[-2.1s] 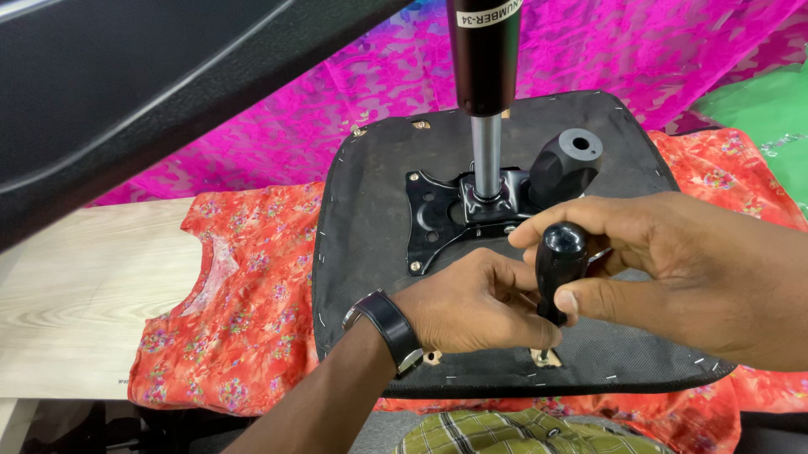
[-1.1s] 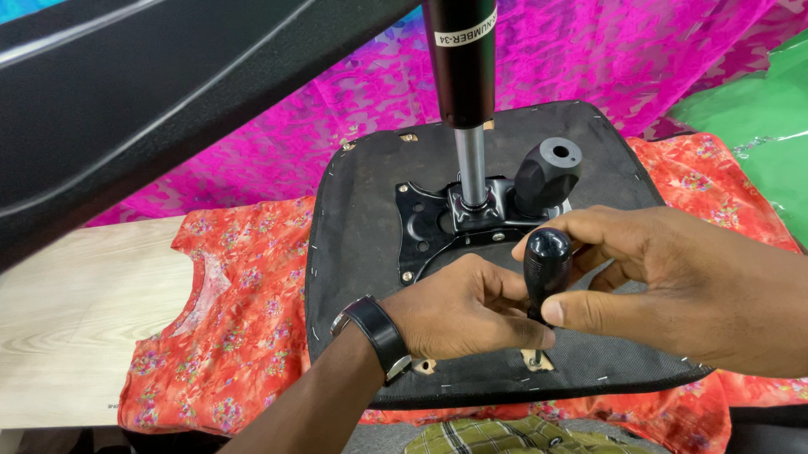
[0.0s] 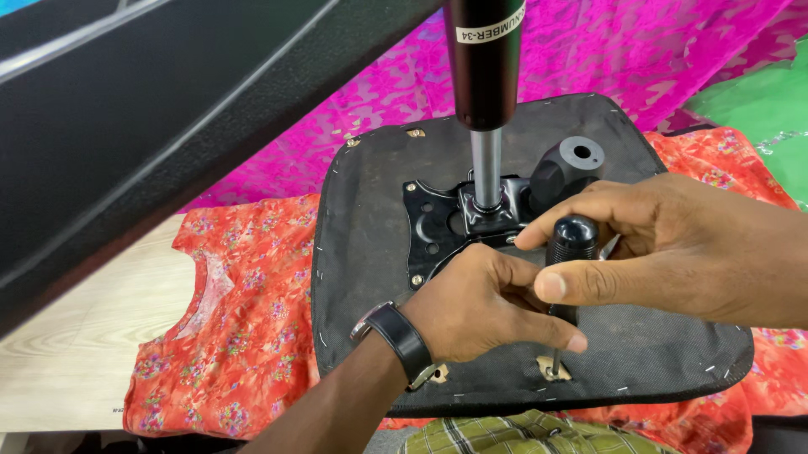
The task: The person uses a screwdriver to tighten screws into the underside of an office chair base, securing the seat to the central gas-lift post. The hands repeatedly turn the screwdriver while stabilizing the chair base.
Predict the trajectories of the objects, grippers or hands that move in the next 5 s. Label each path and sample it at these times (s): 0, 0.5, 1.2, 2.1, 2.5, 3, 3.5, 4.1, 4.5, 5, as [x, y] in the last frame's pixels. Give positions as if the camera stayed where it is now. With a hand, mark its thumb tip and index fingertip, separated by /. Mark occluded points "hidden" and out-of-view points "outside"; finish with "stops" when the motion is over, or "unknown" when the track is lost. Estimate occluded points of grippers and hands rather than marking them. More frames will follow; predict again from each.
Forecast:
black-handled screwdriver: [568, 271] [568, 268] [582, 273] [577, 281] [586, 294] [592, 291] [603, 304] [600, 313] [599, 299] [603, 298]
small silver screw: [554, 371] [549, 367] [551, 371] [555, 371] [549, 370] [548, 371] [540, 368] stops
left hand: [574, 347]/[563, 321] [566, 336]/[574, 318] [584, 350]/[579, 325] [573, 345]/[573, 318] [580, 362]/[588, 340] [582, 361]/[572, 342] [525, 381]/[544, 349] [549, 386]/[550, 378] [550, 372]/[532, 358] [536, 374]/[536, 375]
right hand: [550, 288]/[543, 255] [558, 297]/[533, 247] [569, 313]/[569, 295] [575, 317]/[573, 288] [577, 331]/[542, 278] [579, 328]/[564, 288] [581, 340]/[569, 270] [572, 273]/[625, 307] [596, 318]/[594, 284] [607, 319]/[598, 292]

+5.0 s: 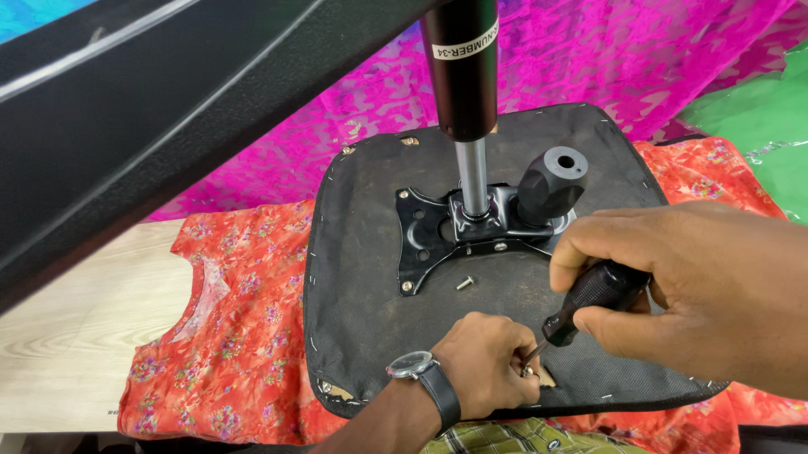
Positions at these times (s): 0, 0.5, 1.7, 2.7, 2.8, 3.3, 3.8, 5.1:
black-handled screwdriver: [585, 304] [582, 307] [580, 310] [596, 309] stops
small silver screw: [526, 371] [538, 368] [538, 374] [541, 381] [543, 378] hidden hidden [535, 376]
left hand: [525, 380]/[524, 380] [541, 382]/[539, 377] [549, 390]/[532, 381] [555, 403]/[538, 379] [555, 399]/[530, 384] [542, 385]/[537, 380] [544, 385]/[534, 379] [558, 399]/[524, 371]
right hand: [587, 325]/[580, 298] [597, 334]/[576, 303] [581, 309]/[576, 286] [564, 278]/[637, 281] [564, 280]/[633, 276] [627, 321]/[586, 295] [592, 299]/[659, 279] [625, 321]/[597, 277]

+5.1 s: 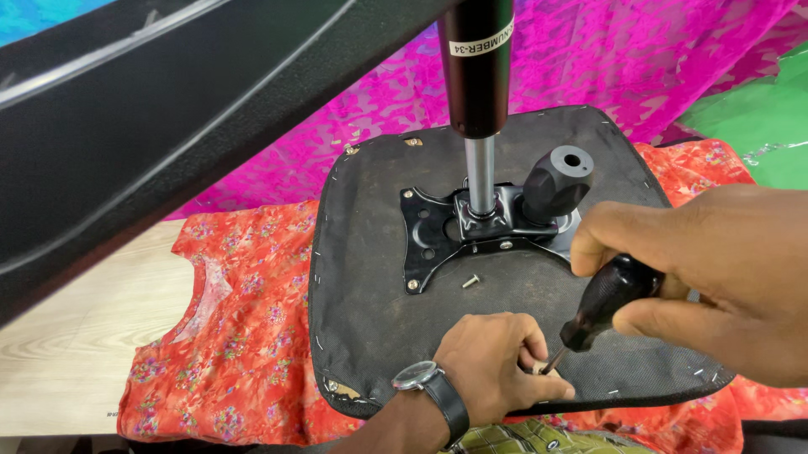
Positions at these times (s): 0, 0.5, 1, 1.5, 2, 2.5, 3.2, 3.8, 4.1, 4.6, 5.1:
black-handled screwdriver: [598, 309] [589, 305] [600, 299] [608, 307] [598, 314] [594, 312] [584, 293] [587, 301] [588, 307] stops
left hand: [565, 395]/[530, 368] [548, 385]/[550, 377] [555, 382]/[548, 370] [550, 385]/[537, 377] [552, 384]/[535, 378] [551, 388]/[522, 377] [547, 378]/[535, 369] [547, 380]/[540, 370] [542, 381]/[524, 374] [548, 378]/[527, 372] [548, 378]/[541, 371]
right hand: [632, 315]/[603, 273] [625, 320]/[588, 281] [608, 320]/[605, 278] [597, 323]/[598, 271] [608, 311]/[614, 271] [602, 297]/[618, 264] [603, 309]/[592, 263] [614, 306]/[589, 272] [604, 307]/[606, 269] [598, 307]/[607, 268] [609, 308]/[605, 267]

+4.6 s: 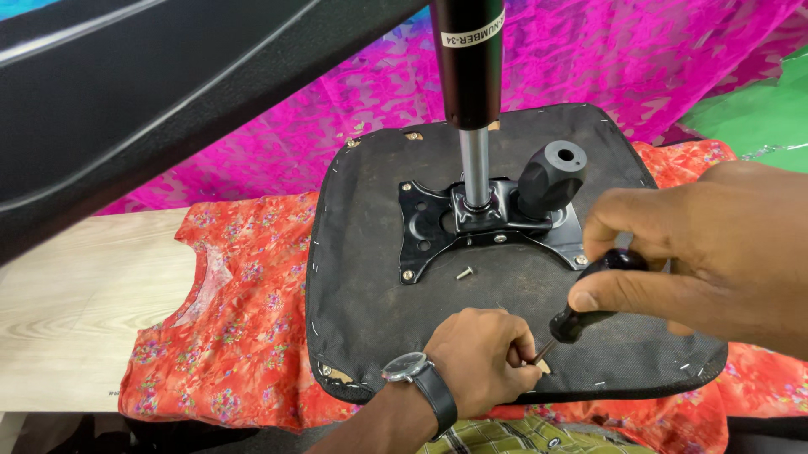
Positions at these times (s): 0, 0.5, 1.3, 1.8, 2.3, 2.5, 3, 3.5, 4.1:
left hand: [544, 374]/[524, 367] [545, 374]/[538, 366] [545, 371]/[533, 369] [539, 377]/[541, 370] [549, 375]/[530, 361] [547, 374]/[525, 370] [547, 375]/[524, 368] [550, 389]/[513, 369] [542, 374]/[521, 371]
right hand: [595, 302]/[605, 264] [607, 304]/[604, 263] [612, 311]/[570, 260] [601, 306]/[565, 276] [621, 312]/[596, 273] [617, 321]/[610, 270] [611, 303]/[592, 248] [595, 329]/[597, 277] [601, 298]/[603, 264]

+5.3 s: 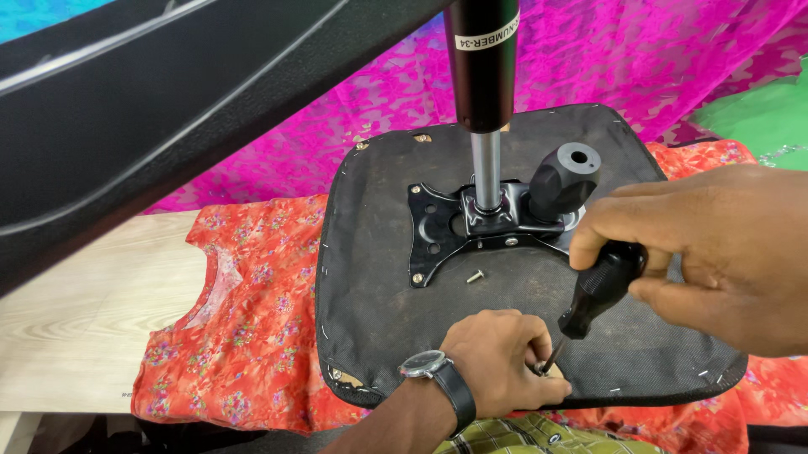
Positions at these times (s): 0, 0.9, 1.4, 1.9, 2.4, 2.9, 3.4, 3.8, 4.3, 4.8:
black-handled screwdriver: [592, 298] [606, 312] [595, 297] [587, 298] [576, 293] [578, 301] [588, 301] [579, 295] [582, 295] [583, 289]
left hand: [556, 390]/[531, 366] [558, 395]/[534, 373] [552, 388]/[523, 371] [544, 382]/[513, 378] [549, 385]/[525, 375] [555, 383]/[533, 378] [552, 380]/[517, 375] [551, 379]/[512, 378] [544, 379]/[518, 375] [544, 380]/[515, 380]
right hand: [602, 290]/[559, 260] [610, 307]/[624, 275] [606, 307]/[593, 258] [606, 310]/[592, 265] [605, 300]/[580, 251] [583, 317]/[546, 275] [628, 312]/[582, 271] [607, 314]/[576, 266] [594, 300]/[559, 261] [627, 289]/[597, 247]

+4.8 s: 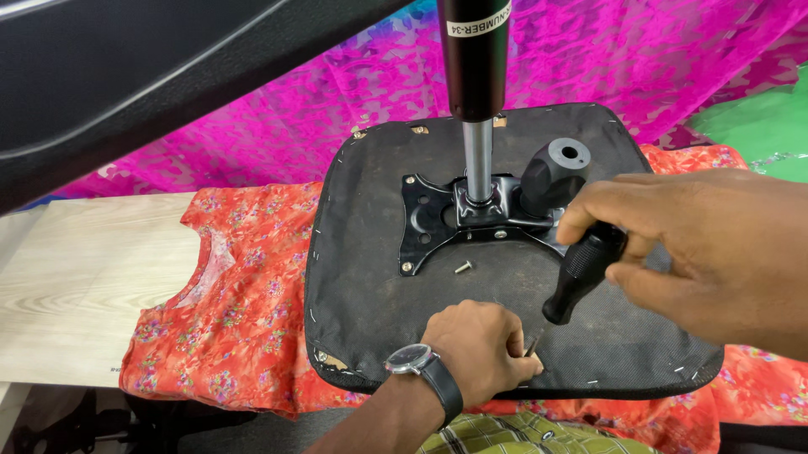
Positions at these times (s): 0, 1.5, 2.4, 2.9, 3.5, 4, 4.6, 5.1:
right hand: [618, 282]/[591, 240] [591, 291]/[566, 244] [602, 285]/[591, 251] [603, 288]/[591, 247] [612, 285]/[586, 257] [617, 292]/[583, 262] [590, 277]/[602, 252] [611, 291]/[583, 259]

